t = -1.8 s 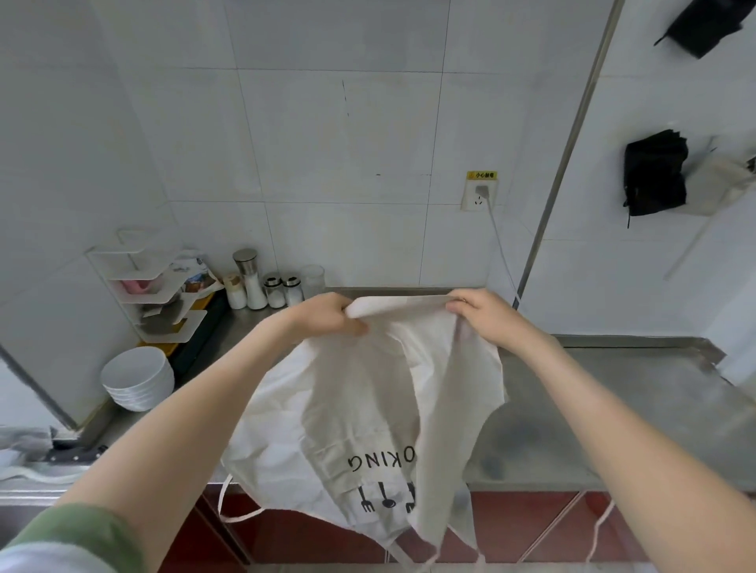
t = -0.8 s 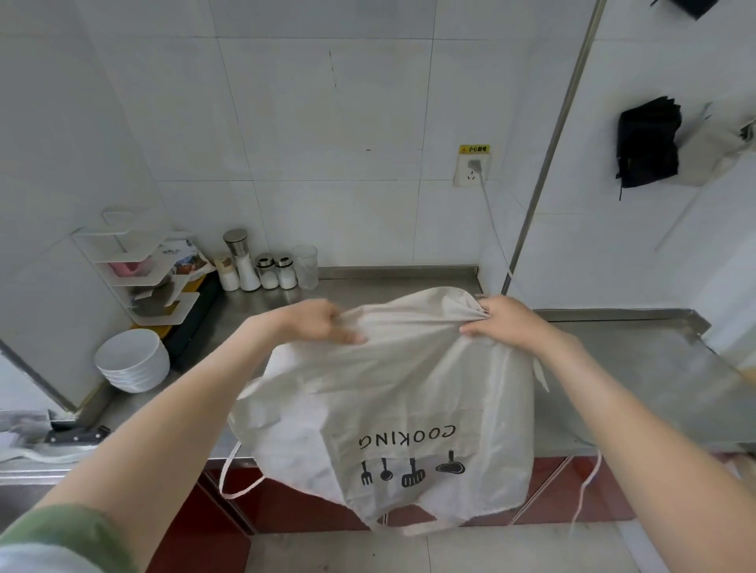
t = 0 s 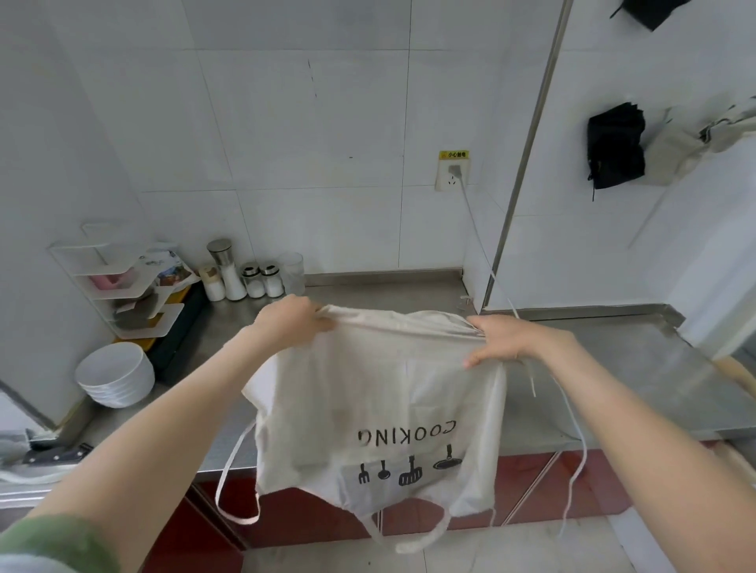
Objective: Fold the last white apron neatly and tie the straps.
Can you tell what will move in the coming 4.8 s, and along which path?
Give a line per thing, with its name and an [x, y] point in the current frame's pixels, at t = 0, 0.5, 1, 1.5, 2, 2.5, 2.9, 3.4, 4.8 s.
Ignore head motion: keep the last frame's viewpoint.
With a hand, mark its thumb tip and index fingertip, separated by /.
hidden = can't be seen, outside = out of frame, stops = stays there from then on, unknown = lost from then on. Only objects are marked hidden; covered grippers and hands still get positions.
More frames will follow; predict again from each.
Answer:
white apron with COOKING print: [384, 408] [396, 399] [384, 360] [408, 364] [349, 362] [371, 351] [420, 375] [474, 426] [340, 387]
left hand: [333, 320]/[311, 324] [380, 273]/[385, 280] [344, 236]/[347, 251] [346, 270]/[349, 267] [326, 235]/[337, 241] [319, 274]/[265, 243] [413, 330]/[425, 291] [459, 366]/[439, 351] [270, 279]/[268, 285]
right hand: [463, 364]/[467, 344] [410, 303]/[420, 247] [422, 297]/[418, 297] [391, 272]/[408, 251] [372, 325]/[380, 334] [433, 247]/[420, 250] [440, 262]/[425, 280] [526, 371]/[533, 373] [478, 299]/[463, 294]

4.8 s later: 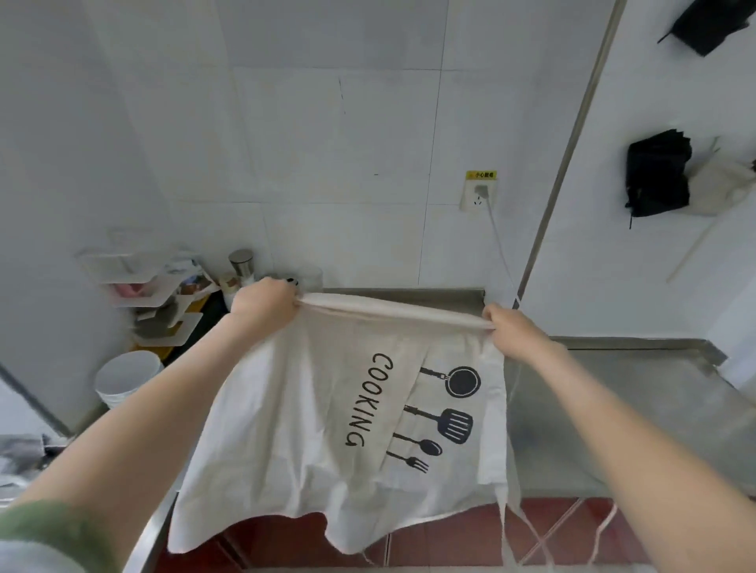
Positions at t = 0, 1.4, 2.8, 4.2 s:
white apron with COOKING print: [354, 413] [387, 418] [346, 389] [341, 376]
left hand: [288, 297]/[286, 302] [307, 397]/[288, 390] [284, 303]/[286, 305] [297, 309]/[257, 286]
right hand: [503, 327]/[487, 321] [436, 400]/[430, 382] [354, 326]/[347, 339] [382, 290]/[386, 287]

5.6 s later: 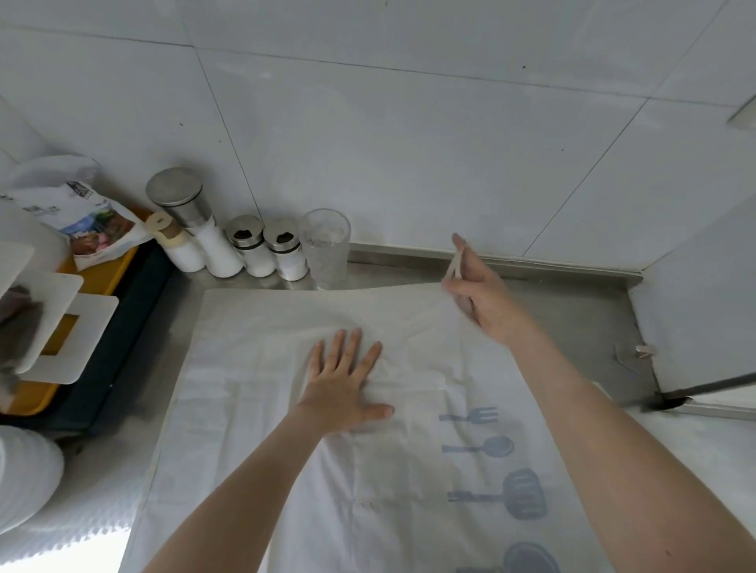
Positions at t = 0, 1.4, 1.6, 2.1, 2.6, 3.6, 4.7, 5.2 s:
white apron with COOKING print: [378, 455] [378, 474] [383, 481] [447, 533] [438, 529] [402, 496] [383, 512] [395, 541]
left hand: [397, 410]/[378, 340] [541, 543]/[514, 439] [540, 542]/[514, 438] [572, 554]/[570, 447] [682, 537]/[667, 532] [512, 533]/[486, 462] outside/[354, 515] outside
right hand: [443, 287]/[445, 244] [643, 563]/[630, 494] outside/[629, 547] outside outside/[748, 553] [543, 524]/[540, 466] outside outside

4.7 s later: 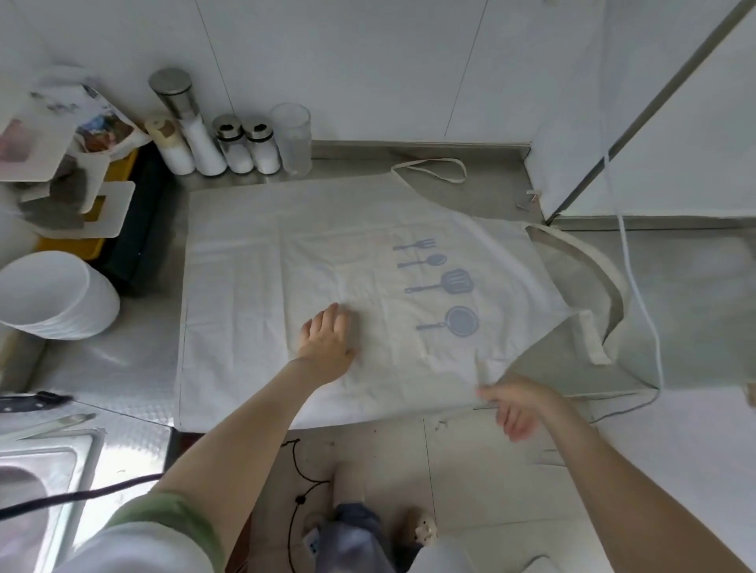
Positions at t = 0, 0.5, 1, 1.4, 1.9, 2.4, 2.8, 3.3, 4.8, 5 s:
white apron with COOKING print: [360, 295] [369, 301] [374, 310] [379, 311] [363, 310] [343, 274] [349, 267] [352, 276] [372, 289] [369, 289]
left hand: [353, 344]/[341, 303] [355, 393]/[353, 369] [359, 436]/[355, 385] [321, 409]/[328, 388] [325, 399]/[312, 353] [241, 350]/[239, 307] [290, 337]/[276, 292] [272, 317]/[279, 309] [285, 313]/[258, 287] [281, 327]/[252, 302]
right hand: [473, 394]/[498, 423] [456, 401]/[453, 423] [460, 395]/[449, 393] [461, 371]/[437, 373] [452, 362]/[465, 373] [429, 252]/[424, 257] [372, 323]/[373, 265] [384, 328]/[379, 282] [445, 292]/[442, 293] [453, 278]/[454, 279]

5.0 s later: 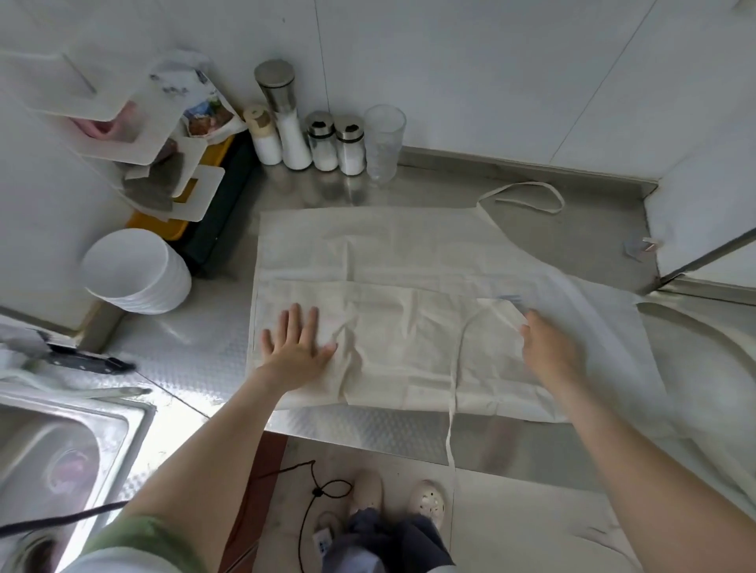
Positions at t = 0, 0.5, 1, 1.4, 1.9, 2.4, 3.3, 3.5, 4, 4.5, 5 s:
white apron with COOKING print: [431, 319] [425, 315] [397, 318] [387, 310] [394, 314] [412, 322] [459, 307] [459, 310] [472, 305] [458, 318] [452, 320]
left hand: [333, 340]/[310, 307] [279, 325]/[253, 331] [236, 321]/[239, 336] [304, 318]/[307, 293] [411, 381]/[403, 335] [377, 375]/[373, 330] [425, 400]/[432, 360] [465, 387]/[477, 344] [352, 357]/[391, 325] [348, 296]/[345, 292] [371, 276]/[368, 273]
right hand: [530, 327]/[531, 327] [394, 301]/[386, 274] [329, 287]/[325, 285] [417, 301]/[438, 258] [519, 368]/[529, 382] [553, 410]/[551, 392] [530, 376]/[549, 360] [492, 405]/[496, 362] [530, 386]/[517, 368] [526, 311]/[521, 288] [534, 293]/[530, 289]

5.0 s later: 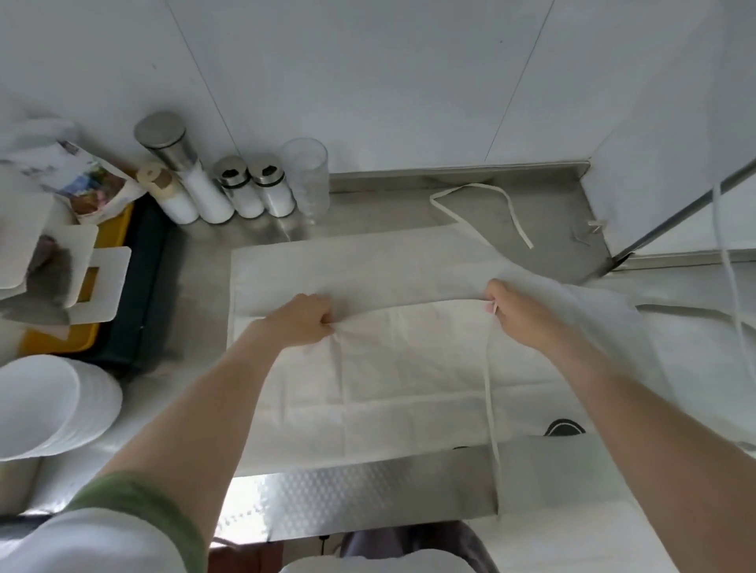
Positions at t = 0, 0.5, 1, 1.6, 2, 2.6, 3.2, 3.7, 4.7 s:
white apron with COOKING print: [425, 354] [405, 320] [414, 369] [409, 356] [406, 353] [406, 349] [407, 348] [399, 356] [402, 364]
left hand: [328, 326]/[324, 325] [309, 280]/[307, 270] [312, 313]/[316, 306] [302, 280]/[298, 265] [313, 274]/[314, 270] [323, 259]/[310, 265] [305, 261]/[311, 265] [319, 263]/[326, 268] [382, 270]/[373, 267]
right hand: [500, 305]/[495, 303] [464, 284]/[459, 259] [476, 290]/[482, 297] [489, 270]/[492, 274] [487, 263]/[493, 264] [486, 274]/[487, 242] [484, 206]/[494, 200] [471, 277]/[475, 272] [430, 274]/[420, 265]

